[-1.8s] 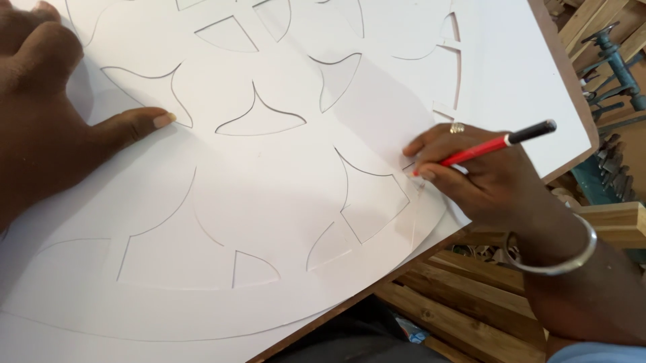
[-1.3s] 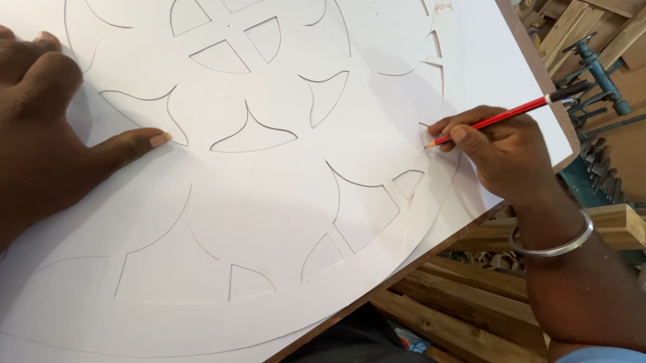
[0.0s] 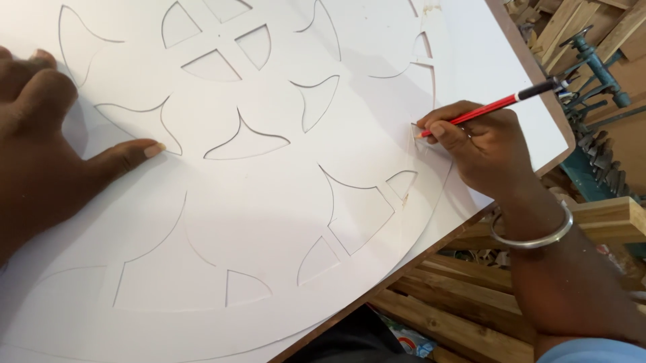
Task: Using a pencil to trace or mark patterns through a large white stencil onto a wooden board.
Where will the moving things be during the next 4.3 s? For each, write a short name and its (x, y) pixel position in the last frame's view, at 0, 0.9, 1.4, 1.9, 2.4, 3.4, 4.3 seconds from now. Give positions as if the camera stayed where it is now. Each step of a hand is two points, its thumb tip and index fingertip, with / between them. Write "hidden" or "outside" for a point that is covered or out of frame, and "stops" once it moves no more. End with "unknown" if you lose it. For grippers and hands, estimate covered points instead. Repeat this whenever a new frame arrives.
red pencil with black end: (487, 109) (505, 99) (478, 32) (455, 16) (403, 22) (484, 39) (479, 18)
right hand: (433, 125)/(425, 125) (464, 108)/(451, 116) (450, 42)/(445, 57) (421, 35)/(419, 47) (366, 57)/(369, 64) (454, 45)/(444, 54) (449, 29)/(441, 40)

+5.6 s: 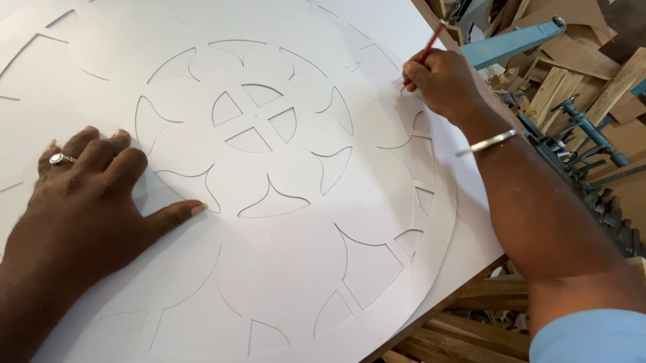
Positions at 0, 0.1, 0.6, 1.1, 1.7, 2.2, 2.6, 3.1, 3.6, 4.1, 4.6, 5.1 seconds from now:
red pencil with black end: (424, 56) (420, 48) (436, 47) (452, 75) (430, 56) (431, 36) (394, 16) (379, 28) (396, 41) (435, 51) (405, 23) outside
right hand: (408, 65)/(406, 76) (403, 60)/(401, 70) (417, 55)/(415, 67) (423, 89)/(417, 91) (407, 63)/(399, 72) (414, 43)/(408, 53) (378, 27)/(380, 41) (361, 45)/(368, 53) (373, 54)/(370, 65) (408, 65)/(401, 76) (384, 29)/(377, 34) (359, 4)/(360, 19)

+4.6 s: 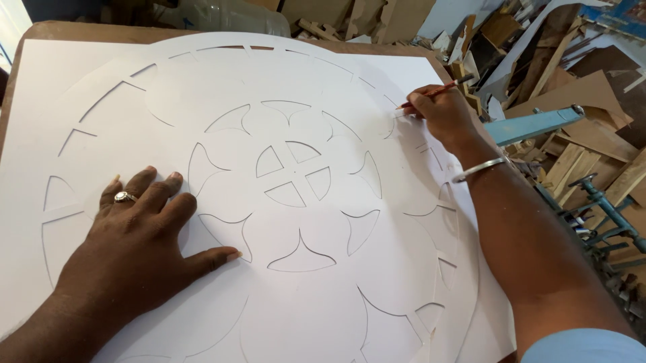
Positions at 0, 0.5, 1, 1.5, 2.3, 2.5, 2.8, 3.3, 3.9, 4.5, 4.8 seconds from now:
red pencil with black end: (434, 93) (406, 70) (438, 88) (408, 73) (383, 44) (397, 47) (381, 66) (376, 53) (359, 34) (325, 31) (333, 41)
left hand: (230, 258)/(183, 206) (230, 256)/(185, 202) (233, 255)/(190, 201) (231, 255)/(187, 200) (231, 254)/(188, 198) (231, 254)/(187, 204) (232, 257)/(191, 204) (232, 258)/(191, 206) (233, 258)/(194, 202) stops
right hand: (415, 97)/(408, 100) (393, 74)/(392, 86) (421, 94)/(416, 102) (387, 77)/(381, 82) (367, 53)/(368, 64) (379, 58)/(378, 66) (368, 70)/(368, 78) (361, 64)/(356, 74) (344, 46)/(348, 61) (310, 45)/(318, 63) (318, 51)/(321, 66)

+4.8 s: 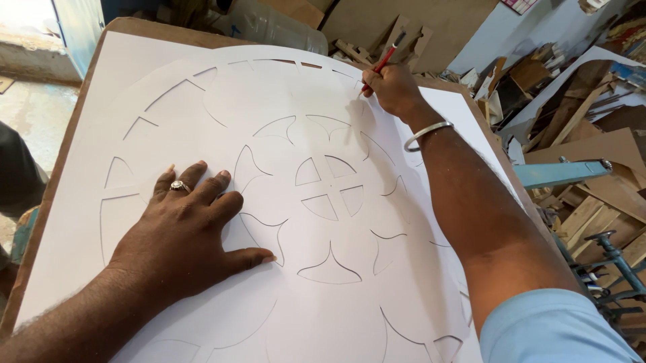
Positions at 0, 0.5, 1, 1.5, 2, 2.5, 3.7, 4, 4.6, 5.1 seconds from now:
red pencil with black end: (381, 65) (387, 84) (416, 83) (417, 74) (381, 62) (347, 56) (365, 47) (374, 47) (381, 57) (346, 51)
left hand: (267, 258)/(233, 199) (265, 259)/(230, 197) (265, 260)/(232, 197) (266, 261)/(235, 201) (275, 259)/(242, 196) stops
right hand: (364, 72)/(365, 86) (368, 90)/(368, 102) (399, 90)/(394, 103) (396, 78)/(391, 91) (363, 64)/(360, 76) (340, 44)/(342, 58) (353, 46)/(349, 60) (362, 48)/(359, 58) (365, 62)/(360, 75) (329, 55)/(324, 60)

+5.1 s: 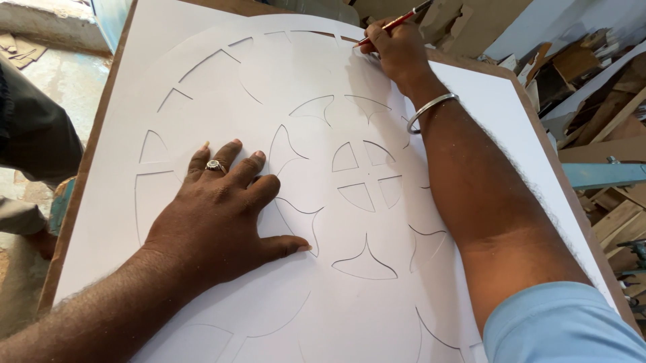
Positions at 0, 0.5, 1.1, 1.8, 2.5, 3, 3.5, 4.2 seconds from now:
red pencil with black end: (392, 24) (377, 19) (396, 19) (373, 26) (374, 24) (368, 23) (361, 29) (302, 32)
right hand: (371, 28)/(365, 32) (359, 22)/(354, 30) (375, 26)/(369, 35) (352, 28)/(347, 39) (354, 22)/(349, 32) (346, 29)/(341, 44) (340, 41)/(339, 57) (298, 8)/(302, 29)

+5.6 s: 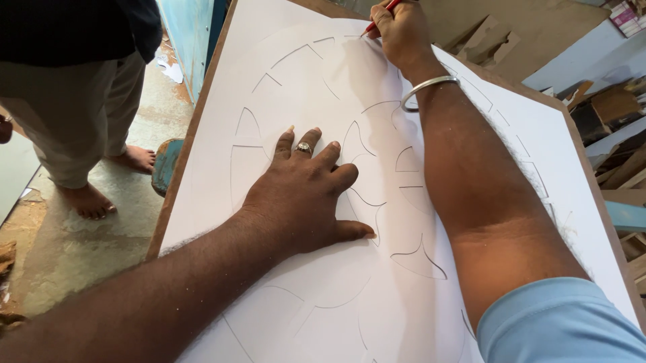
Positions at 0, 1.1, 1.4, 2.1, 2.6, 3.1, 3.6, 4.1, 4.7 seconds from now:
red pencil with black end: (388, 10) (376, 11) (362, 15) (365, 18) (342, 13) (352, 20) (366, 42) (391, 56) (348, 49)
right hand: (375, 4)/(373, 18) (363, 7)/(358, 20) (348, 10)/(346, 25) (349, 18)/(347, 32) (322, 20)/(322, 28) (327, 31)/(324, 38) (342, 51)/(337, 62) (359, 79)/(353, 92) (325, 64)/(323, 76)

